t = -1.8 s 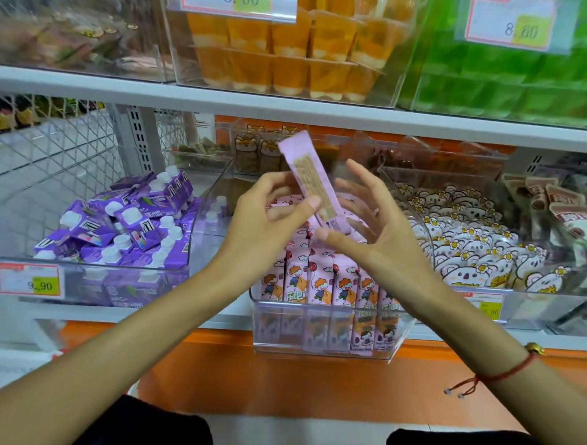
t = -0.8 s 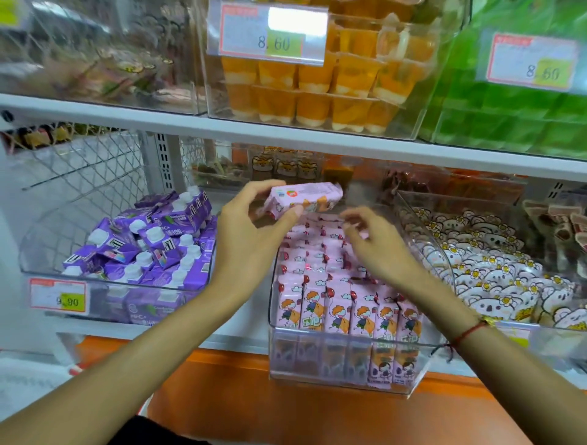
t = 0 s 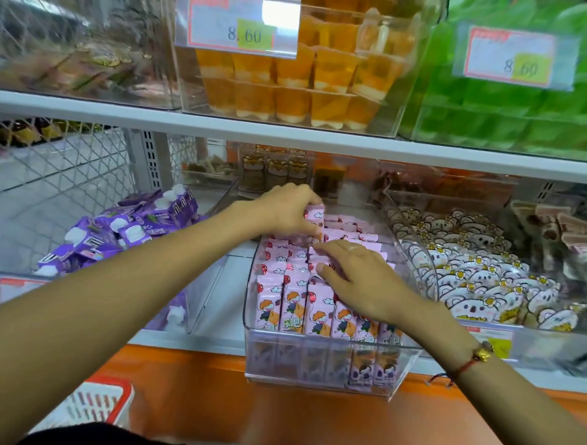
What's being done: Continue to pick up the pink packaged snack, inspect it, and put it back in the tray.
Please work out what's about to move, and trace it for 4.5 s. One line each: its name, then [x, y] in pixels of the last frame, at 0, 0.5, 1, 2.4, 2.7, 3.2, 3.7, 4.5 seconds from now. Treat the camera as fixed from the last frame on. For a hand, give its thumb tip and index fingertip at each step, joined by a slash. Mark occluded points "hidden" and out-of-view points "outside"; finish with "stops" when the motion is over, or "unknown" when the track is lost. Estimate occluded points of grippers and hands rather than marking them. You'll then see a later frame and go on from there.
pink packaged snack: hidden hidden hidden [323, 226] [323, 224] [326, 229] [320, 221] [315, 209]
left hand: [325, 233]/[319, 221] [324, 232]/[324, 235] [322, 238]/[321, 234] [337, 252]/[317, 216] [319, 232]/[314, 214] [326, 224]/[319, 212] [317, 238]/[320, 205] [316, 220]/[304, 191]
right hand: [317, 262]/[312, 240] [322, 266]/[317, 246] [323, 273]/[315, 255] [318, 228]/[315, 226] [325, 230]/[314, 215] [332, 217]/[322, 220] [318, 242]/[326, 210] [318, 239]/[338, 189]

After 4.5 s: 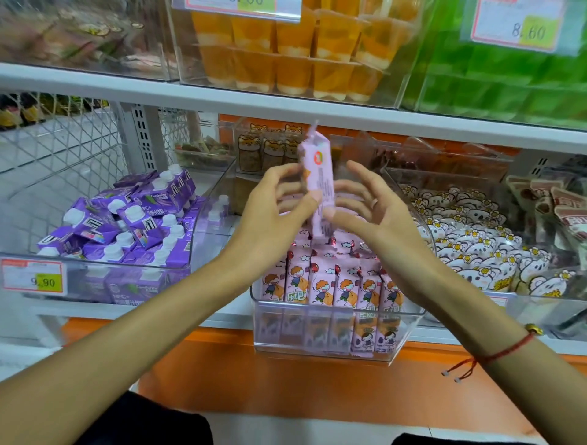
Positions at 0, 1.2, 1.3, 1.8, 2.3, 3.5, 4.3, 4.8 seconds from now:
pink packaged snack: [318, 184] [314, 198] [318, 197] [321, 222] hidden hidden hidden hidden
pink packaged snack: hidden hidden hidden hidden hidden [343, 199] [334, 183] [337, 216]
left hand: [320, 194]/[307, 166] [320, 197]/[322, 171] [324, 194]/[326, 171] [326, 223]/[329, 213] [327, 239]/[324, 231] [342, 238]/[324, 196] [332, 206]/[329, 173] [332, 197]/[341, 199]
right hand: [322, 212]/[340, 163] [329, 237]/[321, 226] [329, 238]/[321, 225] [336, 232]/[328, 217] [330, 252]/[320, 240] [327, 202]/[321, 199] [337, 194]/[340, 172] [342, 190]/[341, 185]

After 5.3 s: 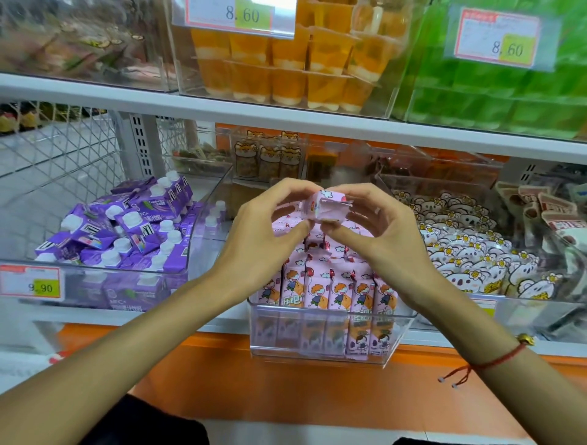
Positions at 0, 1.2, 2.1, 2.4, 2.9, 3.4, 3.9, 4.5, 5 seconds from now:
pink packaged snack: [326, 206] [310, 201] [315, 251] hidden hidden hidden hidden hidden hidden
pink packaged snack: hidden hidden hidden hidden [307, 203] [329, 207] [330, 205] [332, 214] [330, 212]
left hand: [312, 223]/[324, 190] [302, 202]/[300, 170] [318, 239]/[325, 236] [325, 253]/[320, 248] [291, 162]/[296, 165] [315, 217]/[321, 184] [330, 227]/[323, 190] [333, 213]/[334, 193] [328, 219]/[329, 189]
right hand: [321, 226]/[323, 191] [321, 250]/[336, 216] [318, 272]/[324, 248] [318, 270]/[333, 244] [312, 270]/[323, 237] [325, 212]/[313, 211] [337, 204]/[325, 201] [337, 202]/[338, 199] [334, 212]/[333, 189]

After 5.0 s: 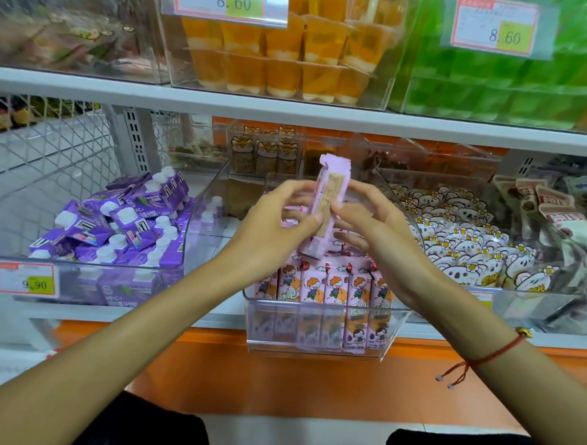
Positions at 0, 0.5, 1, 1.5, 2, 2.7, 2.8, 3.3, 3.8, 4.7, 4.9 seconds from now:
pink packaged snack: [326, 206] [324, 198] [317, 225] [329, 199] [310, 201] [315, 225] [315, 227] [312, 223] [315, 249] hidden hidden
pink packaged snack: [311, 299] [311, 299] [311, 299] [311, 299] [311, 299] [311, 299] [311, 299] [311, 299] [311, 299] [316, 209] [319, 214]
left hand: [324, 213]/[325, 183] [320, 223]/[316, 192] [324, 225]/[309, 180] [316, 201]/[302, 169] [307, 192]/[302, 159] [322, 210]/[324, 187] [321, 213]/[321, 190] [314, 209]/[314, 185] [321, 233]/[322, 233] [310, 178]/[310, 154] [316, 178]/[309, 151]
right hand: [330, 205]/[329, 183] [319, 228]/[329, 178] [327, 219]/[323, 199] [353, 204]/[347, 203] [329, 233]/[341, 212] [328, 279]/[321, 249] [325, 276]/[322, 249] [315, 287]/[312, 262] [327, 273]/[320, 245] [334, 217]/[322, 206] [318, 226]/[308, 202]

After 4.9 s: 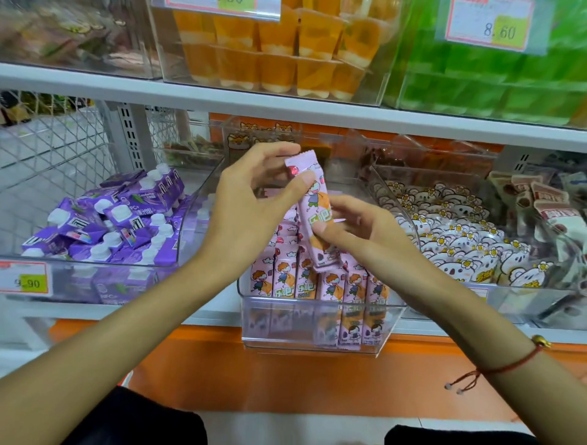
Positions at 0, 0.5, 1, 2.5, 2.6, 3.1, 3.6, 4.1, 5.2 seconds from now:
pink packaged snack: [314, 211] [329, 211] [328, 199] [324, 205] [328, 200] [330, 211] [319, 255] [306, 295] [308, 296]
left hand: [311, 174]/[304, 147] [328, 235]/[330, 190] [332, 221]/[322, 192] [320, 223]/[324, 186] [326, 221]/[319, 186] [333, 220]/[337, 201] [309, 225]/[320, 201] [289, 245]/[311, 242] [255, 217]/[259, 204]
right hand: [312, 222]/[303, 199] [322, 216]/[319, 207] [325, 208]/[331, 203] [324, 223]/[334, 185] [322, 214]/[334, 180] [336, 203]/[340, 175] [323, 240]/[332, 211] [303, 281]/[309, 254] [318, 193]/[319, 191]

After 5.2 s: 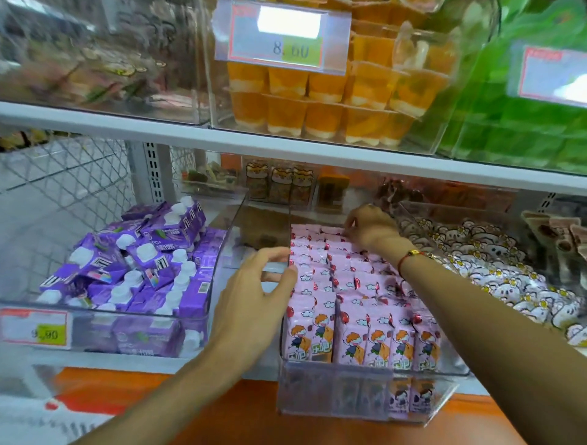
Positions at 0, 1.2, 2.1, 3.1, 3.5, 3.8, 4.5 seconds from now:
pink packaged snack: hidden [376, 277] [376, 257] [375, 257] [370, 261] [360, 256] [350, 209]
left hand: [294, 265]/[297, 250] [381, 301]/[376, 267] [380, 293]/[371, 257] [369, 276]/[382, 235] [380, 277]/[376, 235] [366, 259]/[356, 225] [353, 211]/[335, 192]
right hand: [345, 230]/[346, 228] [412, 244]/[407, 247] [380, 266]/[386, 247] [384, 276]/[388, 239] [383, 272]/[382, 241] [373, 286]/[368, 257] [350, 320]/[346, 282]

